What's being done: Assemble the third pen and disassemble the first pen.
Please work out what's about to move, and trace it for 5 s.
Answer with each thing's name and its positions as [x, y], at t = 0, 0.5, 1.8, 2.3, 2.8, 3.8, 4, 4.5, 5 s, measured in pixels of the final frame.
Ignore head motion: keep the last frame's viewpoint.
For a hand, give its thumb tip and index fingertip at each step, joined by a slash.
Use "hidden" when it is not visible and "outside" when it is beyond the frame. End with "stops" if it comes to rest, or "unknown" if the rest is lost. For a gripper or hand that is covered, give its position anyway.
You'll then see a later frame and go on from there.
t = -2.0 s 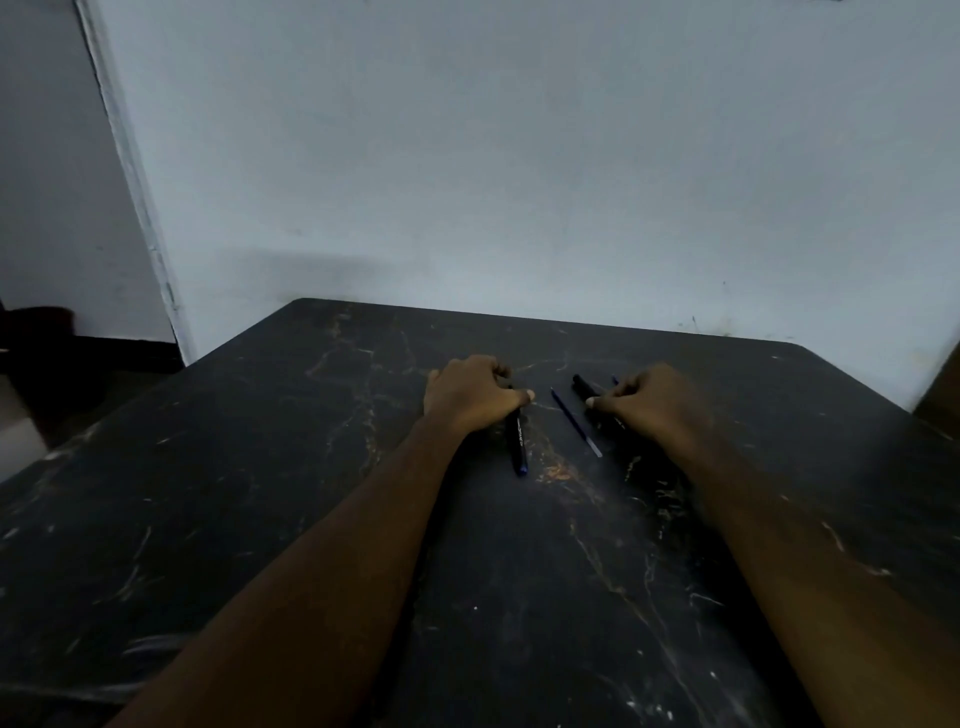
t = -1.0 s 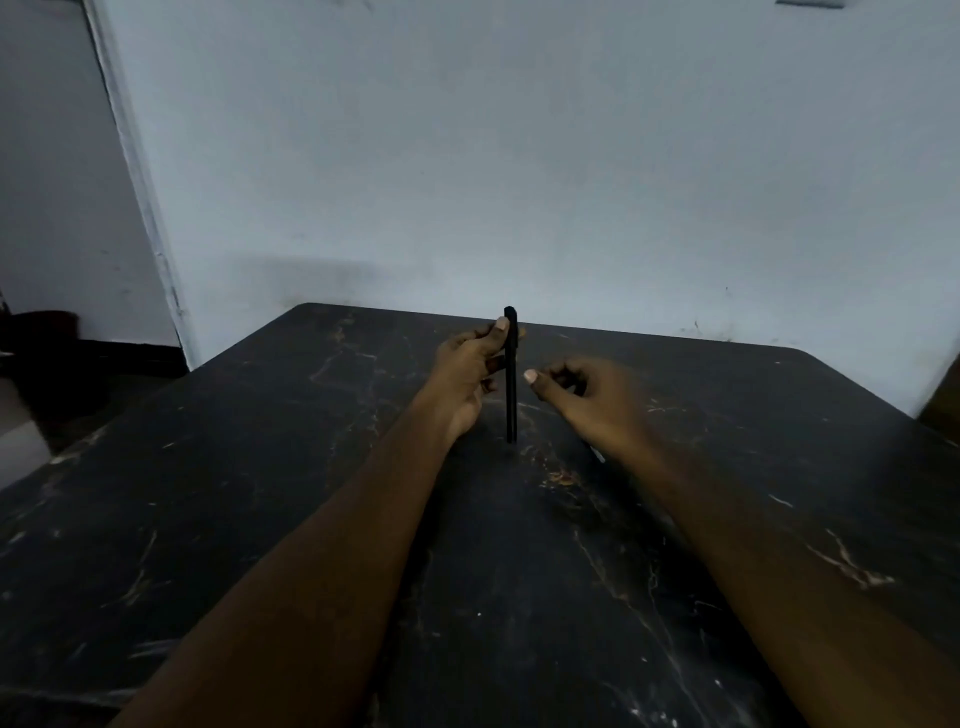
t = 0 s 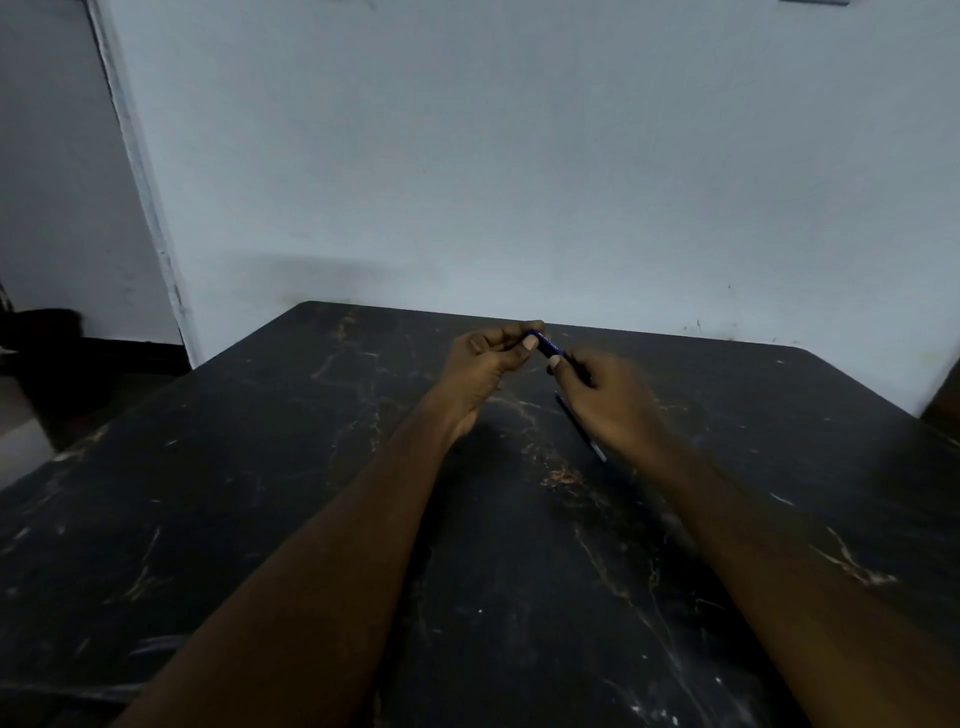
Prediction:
black pen barrel: [579, 371] [575, 368] [583, 364] [569, 392] [581, 369] [586, 369] stops
left hand: [533, 343]/[537, 330] [529, 340]/[534, 327] [538, 326]/[539, 329] [535, 317]/[550, 326] [537, 316]/[547, 327] [541, 329]/[555, 320] [541, 326]/[540, 338] [535, 329]/[538, 322] [536, 331]/[545, 320]
right hand: [556, 358]/[564, 387] [548, 351]/[556, 386] [571, 354]/[558, 353] [558, 352]/[539, 379] [549, 354]/[544, 364] [563, 351]/[554, 383] stops

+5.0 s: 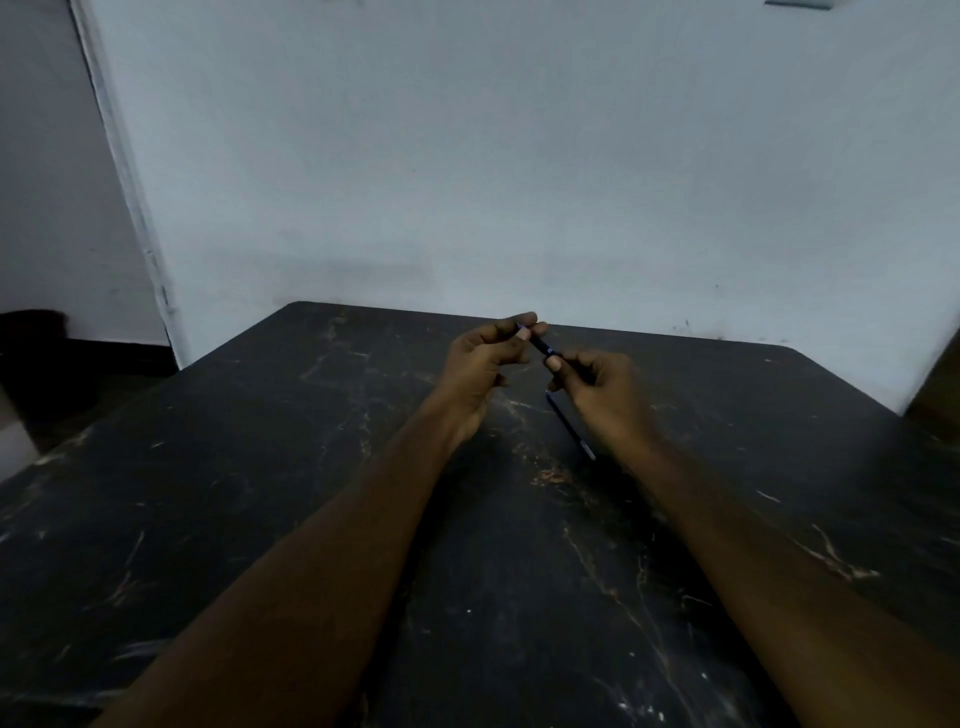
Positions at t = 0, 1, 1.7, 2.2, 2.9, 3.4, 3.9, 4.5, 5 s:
black pen barrel: [579, 369] [577, 371] [583, 362] [583, 364] [619, 362] [587, 373] [597, 366] [593, 364] [571, 372]
black pen grip with blue tip: [534, 339] [484, 323] [518, 349] [536, 350] [572, 348] [539, 364] [481, 395] stops
blue ink refill: hidden [525, 343] [559, 325] [557, 333] [595, 334] [560, 347] [570, 341] [566, 336] [542, 349]
left hand: [526, 330]/[535, 320] [477, 303]/[478, 320] [510, 322]/[512, 335] [531, 330]/[534, 343] [535, 340]/[538, 356] [540, 354]/[536, 360] [484, 376]/[481, 378] [501, 351]/[496, 359] [548, 332]/[547, 346]
right hand: [551, 355]/[548, 380] [554, 363]/[542, 347] [547, 349]/[558, 377] [540, 360]/[563, 390] [572, 360]/[583, 375] [539, 376]/[559, 390] [562, 351]/[582, 390] [564, 348]/[569, 377] [548, 370]/[549, 381]

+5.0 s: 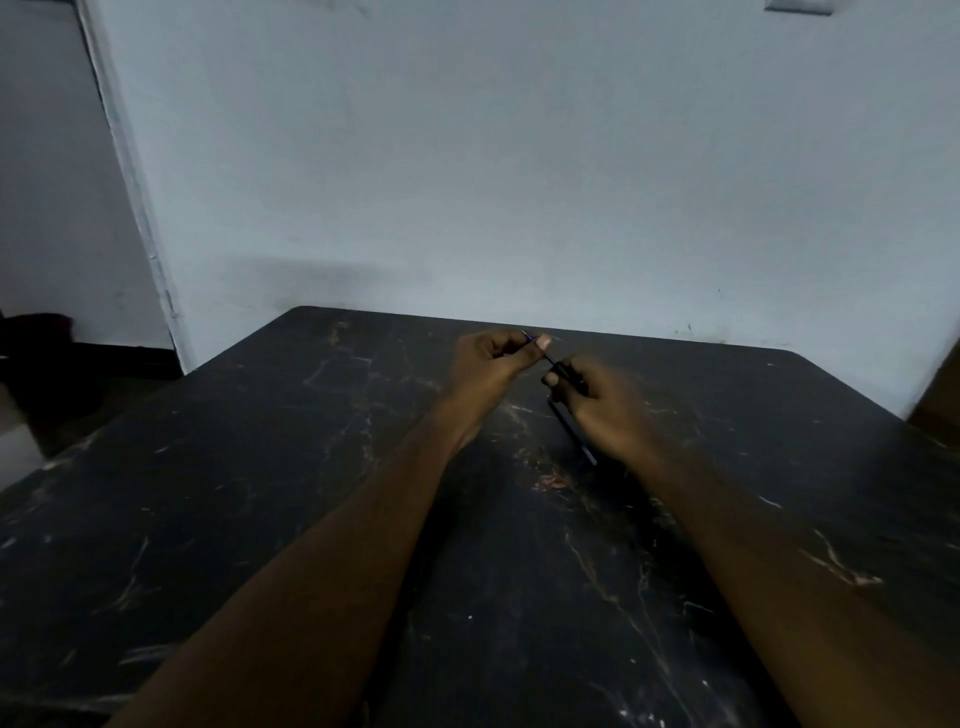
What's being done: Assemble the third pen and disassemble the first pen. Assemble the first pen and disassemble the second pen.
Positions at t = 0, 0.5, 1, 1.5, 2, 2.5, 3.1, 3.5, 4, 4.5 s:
black pen barrel: [571, 377] [601, 379] [599, 367] [667, 387] [665, 389] [662, 370] [633, 371] [596, 378] [570, 372] [571, 372]
blue ink refill: [543, 354] [512, 347] [550, 352] [631, 390] [633, 411] [633, 411] hidden hidden hidden hidden
blue ink refill: [571, 431] [571, 431] [571, 431] [574, 433] [570, 441] [549, 432] [531, 366] [498, 339] [501, 328] [523, 335]
left hand: [549, 338]/[547, 351] [478, 312]/[479, 319] [527, 338]/[531, 348] [576, 420]/[580, 413] [592, 428]/[553, 430] [563, 420]/[527, 401] [533, 355]/[522, 382] [502, 344]/[492, 331] [509, 325]/[509, 330] [532, 327]/[530, 342]
right hand: [549, 375]/[550, 386] [579, 377]/[587, 383] [560, 371]/[572, 388] [632, 398]/[650, 411] [640, 386]/[655, 415] [640, 363]/[655, 400] [607, 363]/[631, 400] [564, 368]/[582, 401] [560, 368]/[563, 373] [556, 366]/[557, 367]

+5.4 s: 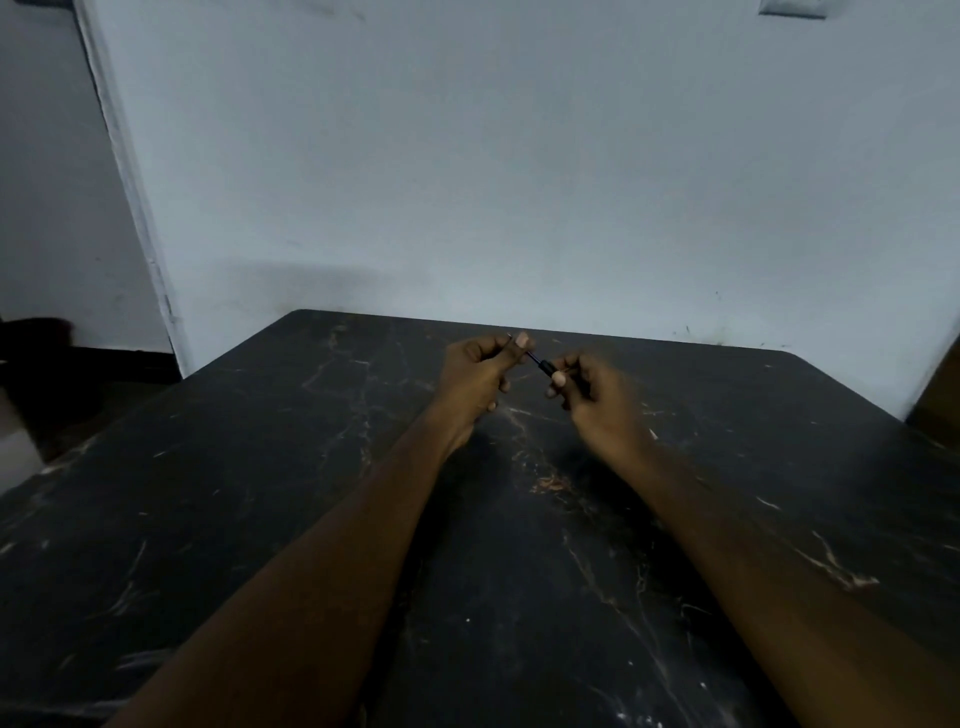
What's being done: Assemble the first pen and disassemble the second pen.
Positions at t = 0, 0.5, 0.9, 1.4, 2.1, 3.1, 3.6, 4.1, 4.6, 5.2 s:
black pen grip with blue tip: [476, 402] [476, 402] [478, 369] [480, 327] [485, 327] [521, 349] [527, 352] stops
left hand: [522, 335]/[531, 347] [482, 375]/[475, 382] [496, 393]/[470, 404] [480, 327]/[486, 318] [494, 318]/[501, 326] [526, 347]/[530, 347] [529, 357]/[537, 343] [523, 341]/[527, 351] stops

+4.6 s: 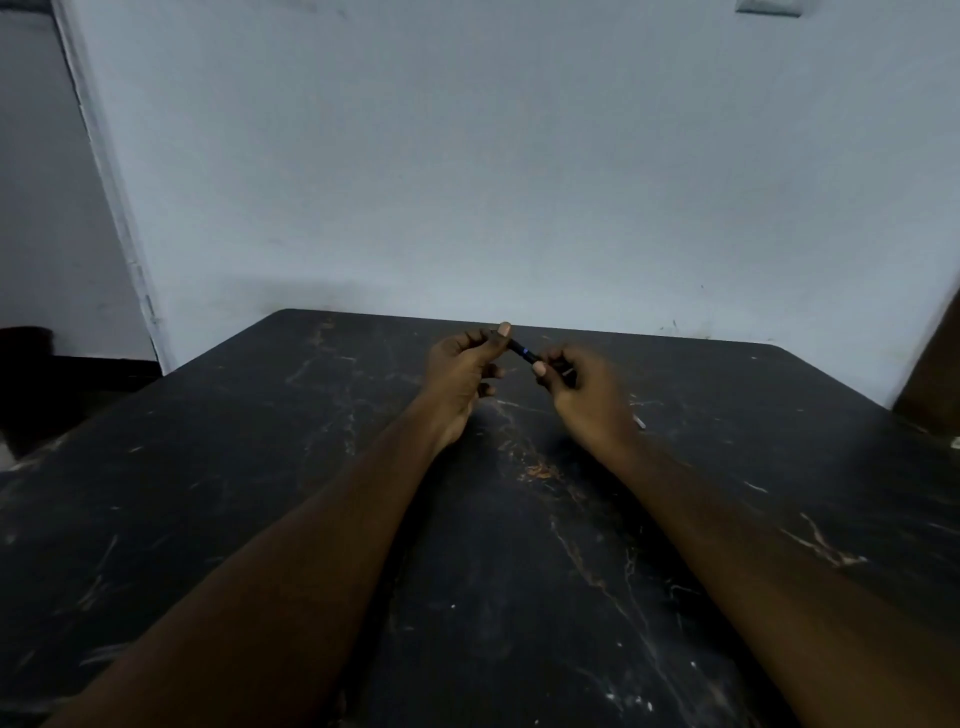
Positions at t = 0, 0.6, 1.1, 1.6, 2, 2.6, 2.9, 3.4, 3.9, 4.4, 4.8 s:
black pen cap: hidden hidden hidden hidden hidden hidden hidden hidden [465, 335] [478, 331] [491, 337]
left hand: [509, 327]/[507, 341] [510, 330]/[511, 341] [506, 322]/[505, 338] [508, 327]/[516, 334] [505, 326]/[516, 336] [505, 326]/[510, 339] [495, 307]/[500, 329] [466, 388]/[444, 396] [456, 326]/[468, 335] [468, 328]/[479, 321] [487, 329]/[491, 321]

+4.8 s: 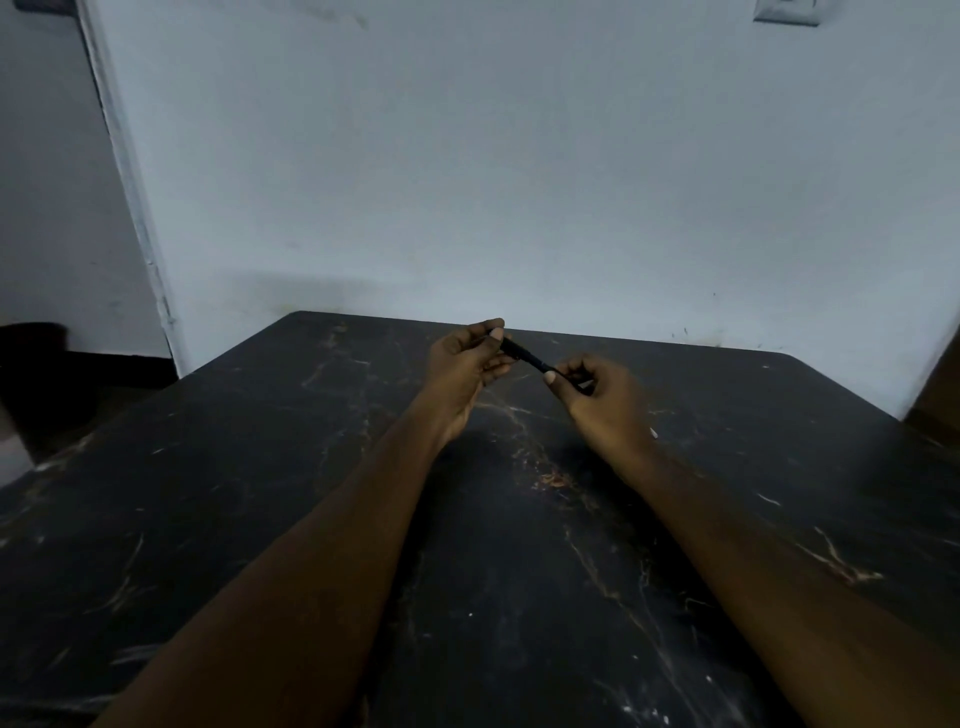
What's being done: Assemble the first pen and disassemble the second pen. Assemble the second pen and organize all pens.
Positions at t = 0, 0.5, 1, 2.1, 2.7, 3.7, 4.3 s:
black pen barrel: [566, 378] [568, 380] [570, 381] [556, 440] [542, 445] [523, 445] [520, 445]
black pen cap: [506, 345] [517, 355] [524, 360] [513, 399] [524, 409] hidden hidden
black capped pen: hidden hidden hidden [589, 420] [557, 431] [530, 436] [529, 436]
left hand: [502, 337]/[505, 329] [509, 349]/[513, 340] [515, 355]/[517, 345] [519, 378]/[506, 384] [528, 387]/[522, 387] [537, 401]/[530, 400] [542, 402]/[536, 397]
right hand: [548, 370]/[554, 374] [554, 369]/[553, 392] [557, 369]/[560, 398] [578, 404]/[593, 419] [548, 407]/[559, 427] [583, 417]/[595, 431] [574, 395]/[599, 426]

